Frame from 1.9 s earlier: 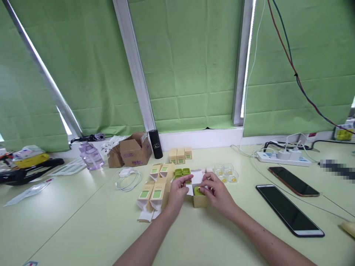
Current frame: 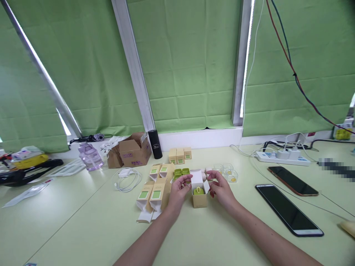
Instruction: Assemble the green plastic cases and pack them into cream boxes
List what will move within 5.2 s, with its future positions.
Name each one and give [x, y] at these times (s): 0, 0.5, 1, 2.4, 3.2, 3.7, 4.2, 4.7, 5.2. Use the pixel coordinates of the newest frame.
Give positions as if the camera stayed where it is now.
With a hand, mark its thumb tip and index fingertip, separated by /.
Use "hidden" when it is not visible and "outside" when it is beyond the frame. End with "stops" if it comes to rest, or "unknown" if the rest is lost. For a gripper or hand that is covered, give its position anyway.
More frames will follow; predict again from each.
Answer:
left hand: [193, 185]/[193, 177] [196, 186]/[193, 178] [196, 188]/[192, 179] [197, 188]/[194, 185] [191, 189]/[194, 182] [195, 184]/[196, 183] [196, 187]/[197, 183] [197, 190]/[198, 183] [197, 192]/[198, 183]
right hand: [211, 186]/[207, 175] [211, 186]/[207, 174] [207, 184]/[206, 175] [201, 187]/[202, 178] [203, 187]/[203, 184] [203, 190]/[204, 189] [203, 191]/[204, 191] [203, 187]/[204, 182] [204, 189]/[203, 182]

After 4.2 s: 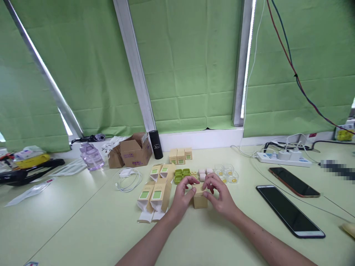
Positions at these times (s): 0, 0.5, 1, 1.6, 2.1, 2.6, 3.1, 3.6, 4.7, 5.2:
cream cardboard box: [200, 197] [200, 197] [200, 197] [200, 196] [200, 193] [201, 191] [202, 190] [204, 190] hidden [188, 158]
left hand: [197, 187]/[198, 183] [198, 190]/[198, 184] [198, 193]/[198, 184] [196, 189]/[197, 183] [191, 187]/[194, 181] [189, 182]/[190, 180] [203, 196]/[204, 175] [203, 194]/[208, 184] [191, 162]/[193, 154] [196, 173]/[196, 163]
right hand: [204, 191]/[204, 192] [204, 188]/[205, 183] [205, 190]/[204, 183] [208, 195]/[203, 178] [208, 196]/[202, 176] [212, 188]/[208, 179] [213, 191]/[207, 183] stops

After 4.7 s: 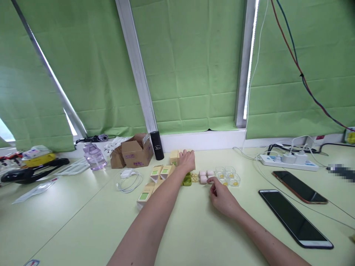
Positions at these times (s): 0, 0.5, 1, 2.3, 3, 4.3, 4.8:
green plastic case lid: [187, 182] [187, 182] [187, 182] [187, 182] [188, 182] [198, 189] [200, 189]
left hand: [191, 164]/[194, 156] [197, 175]/[197, 165] [198, 172]/[196, 161] [180, 179]/[182, 177] [183, 191]/[186, 187] [189, 199]/[196, 198] [193, 196]/[198, 199]
right hand: [214, 195]/[207, 184] [215, 195]/[207, 185] [214, 195]/[207, 184] [211, 197]/[206, 194] [207, 200]/[201, 196] [205, 198]/[202, 182] [206, 195]/[201, 184]

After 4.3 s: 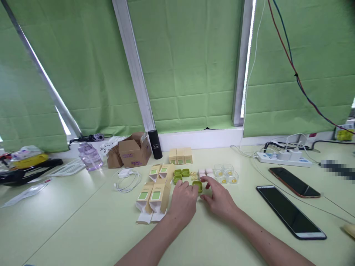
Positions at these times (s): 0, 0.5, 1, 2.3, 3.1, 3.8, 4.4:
left hand: [188, 197]/[195, 196] [192, 194]/[198, 196] [191, 191]/[196, 180] [195, 186]/[195, 180] [194, 184]/[194, 190] [194, 188]/[195, 192] [195, 194]/[204, 180]
right hand: [205, 195]/[201, 180] [205, 192]/[200, 181] [206, 191]/[201, 179] [204, 186]/[202, 177] [203, 191]/[199, 178] [203, 187]/[201, 179] [202, 188]/[201, 182]

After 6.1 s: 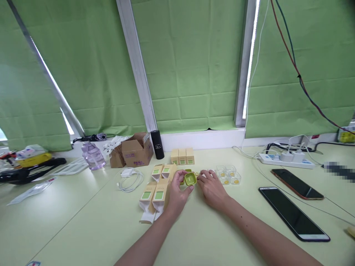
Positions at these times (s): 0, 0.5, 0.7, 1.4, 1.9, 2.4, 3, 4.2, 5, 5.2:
green plastic case lid: [190, 180] [192, 181] [194, 182] [198, 185] [197, 184] [199, 184] [201, 187] stops
small yellow loop strap: hidden [203, 192] [207, 186] [208, 181] [207, 181] [208, 183] [204, 187] hidden [202, 185] [201, 185]
left hand: [194, 186]/[188, 175] [193, 187]/[192, 176] [194, 189]/[194, 177] [198, 192]/[197, 179] [197, 190]/[196, 178] [198, 192]/[198, 179] [201, 195]/[202, 181] [202, 197]/[205, 182] [201, 192]/[202, 179] [204, 193]/[203, 180]
right hand: [204, 187]/[197, 185] [205, 190]/[204, 190] [207, 184]/[206, 182] [211, 176]/[212, 184] [209, 182]/[208, 180] [207, 184]/[207, 183] [210, 186]/[204, 186] [210, 187]/[205, 191] [210, 192]/[203, 178] [208, 193]/[201, 178]

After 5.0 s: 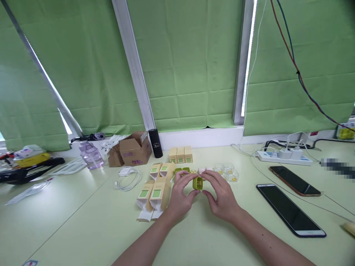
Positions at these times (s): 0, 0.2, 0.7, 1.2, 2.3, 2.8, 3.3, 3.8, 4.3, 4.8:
left hand: [198, 190]/[199, 177] [201, 191]/[200, 178] [195, 183]/[195, 184] [196, 184]/[197, 187] [195, 183]/[196, 188] [195, 183]/[195, 187] [194, 183]/[195, 187] [193, 182]/[193, 187] [191, 181]/[192, 180] [198, 190]/[198, 176]
right hand: [207, 190]/[200, 176] [206, 191]/[198, 176] [207, 187]/[201, 176] [207, 189]/[201, 178] [207, 189]/[200, 179] [207, 188]/[201, 178] [207, 188]/[201, 178] [207, 188]/[201, 177] [207, 188]/[200, 174] [206, 189]/[199, 184]

